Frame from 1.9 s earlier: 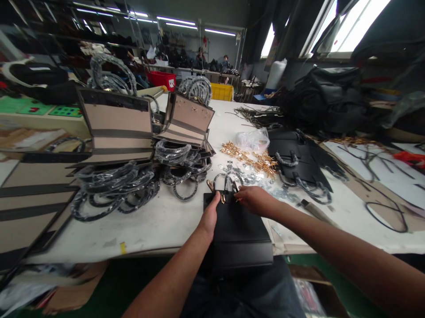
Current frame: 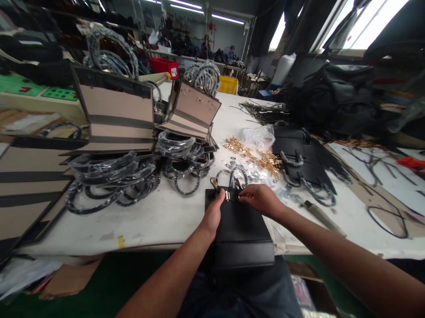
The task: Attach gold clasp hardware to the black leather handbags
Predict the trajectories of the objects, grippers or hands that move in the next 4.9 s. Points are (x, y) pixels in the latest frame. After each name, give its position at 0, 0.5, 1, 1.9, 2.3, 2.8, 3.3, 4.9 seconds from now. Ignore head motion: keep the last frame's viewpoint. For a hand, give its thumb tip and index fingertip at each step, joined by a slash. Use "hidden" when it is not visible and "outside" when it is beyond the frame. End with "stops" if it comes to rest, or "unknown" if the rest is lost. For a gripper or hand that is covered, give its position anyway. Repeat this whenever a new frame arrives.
black handbag panel with striped lining: (240, 230) (240, 230) (239, 230) (311, 269) (299, 246) (283, 257) (274, 258) hidden
right hand: (241, 198)/(239, 199) (243, 199)/(238, 200) (244, 199)/(240, 202) outside/(342, 229) outside/(350, 218) (381, 232)/(320, 207) (319, 218)/(280, 198) (193, 220)/(190, 222)

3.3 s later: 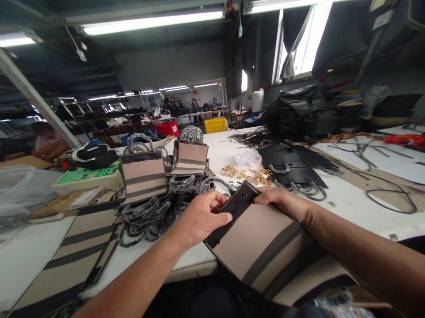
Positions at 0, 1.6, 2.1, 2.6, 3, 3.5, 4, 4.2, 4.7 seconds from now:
black handbag panel with striped lining: (269, 252) outside (86, 242) stops
black handbag panel with handle: (230, 231) (230, 231) (230, 231) (230, 231) (240, 223) (239, 230) (240, 236) (240, 237) (237, 238)
gold clasp: hidden hidden hidden hidden hidden (256, 179) (234, 207) (235, 208) (230, 212)
left hand: (234, 218)/(228, 209) outside (30, 237)/(1, 241) (213, 234)/(207, 221) (219, 217)/(215, 210) (220, 212)/(217, 212) (220, 212)/(217, 210) (219, 214)/(214, 209) (217, 215)/(218, 217)
right hand: (256, 201)/(243, 198) (200, 231)/(201, 238) unknown

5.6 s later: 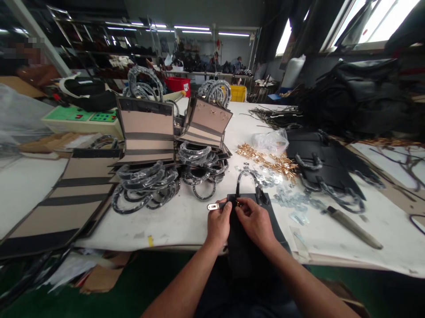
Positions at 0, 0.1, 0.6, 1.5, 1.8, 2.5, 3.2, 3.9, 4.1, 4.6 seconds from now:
black handbag panel with handle: (251, 240) (251, 241) (250, 241) (250, 240) (251, 239) (255, 240) (275, 243) (277, 233) (279, 235) (280, 238)
left hand: (230, 202)/(232, 200) (230, 203)/(232, 200) (229, 202)/(233, 200) (228, 201)/(230, 201) (227, 202)/(231, 203) (229, 198)/(228, 200) (263, 193)/(269, 187) (265, 191)/(271, 192) (270, 195)/(277, 192) (265, 192)/(260, 187)
right hand: (238, 207)/(237, 202) (238, 207)/(236, 201) (237, 208)/(234, 203) (236, 206)/(234, 204) (235, 206)/(232, 207) (251, 208)/(250, 201) (248, 202)/(246, 201) (257, 207)/(251, 204) (258, 208)/(252, 203) (278, 195)/(270, 194)

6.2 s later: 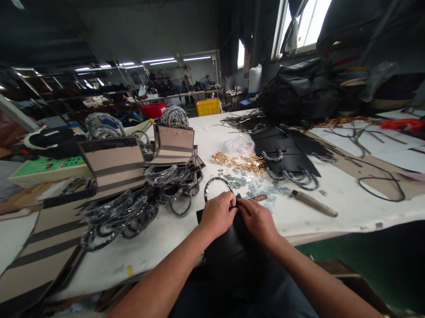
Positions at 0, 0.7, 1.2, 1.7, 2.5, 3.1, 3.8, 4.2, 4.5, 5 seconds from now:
black handbag panel with handle: (234, 247) (236, 247) (236, 248) (236, 231) (228, 215) (230, 240) stops
gold clasp: hidden hidden hidden hidden (218, 161) (215, 208) (220, 213) stops
left hand: (233, 209)/(233, 207) (235, 209)/(232, 209) (236, 210)/(233, 212) (226, 208)/(229, 200) (207, 204)/(208, 196) (219, 217)/(215, 204) (218, 214)/(222, 211) (218, 213)/(221, 210) (221, 215)/(221, 210) (220, 214)/(223, 213)
right hand: (242, 206)/(236, 201) (245, 210)/(239, 209) (244, 208)/(241, 196) (241, 203)/(246, 202) (219, 166)/(220, 163) (216, 199)/(221, 208) (221, 213)/(223, 215) (220, 216)/(224, 217) stops

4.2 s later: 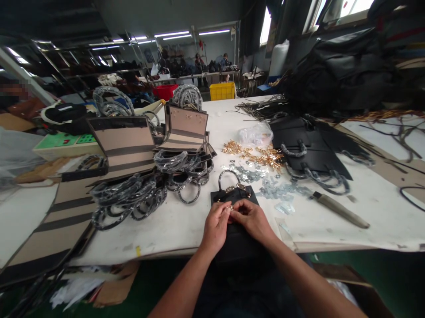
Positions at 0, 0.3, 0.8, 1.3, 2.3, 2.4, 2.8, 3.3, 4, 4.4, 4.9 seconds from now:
black handbag panel with handle: (236, 234) (236, 234) (236, 234) (236, 234) (236, 234) (236, 234) (237, 231) (237, 230) (242, 223) stops
gold clasp: (231, 208) (230, 209) (231, 210) (232, 208) (230, 207) (230, 207) (234, 204) (238, 203) (245, 186) (231, 185) (245, 186)
left hand: (229, 208)/(232, 204) (232, 210)/(232, 204) (231, 209)/(234, 208) (230, 208)/(233, 205) (230, 211)/(230, 203) (230, 210)/(230, 202) (221, 209)/(211, 193) (230, 200)/(227, 197) (229, 194)/(229, 192) (229, 189)/(230, 189) (218, 187)/(232, 193)
right hand: (231, 211)/(234, 212) (231, 211)/(235, 214) (232, 211)/(235, 214) (235, 208)/(235, 210) (236, 206)/(231, 204) (234, 210)/(230, 205) (237, 204)/(235, 204) (241, 203)/(237, 202) (245, 187)/(240, 183) (235, 184)/(230, 180) (247, 187)/(242, 184)

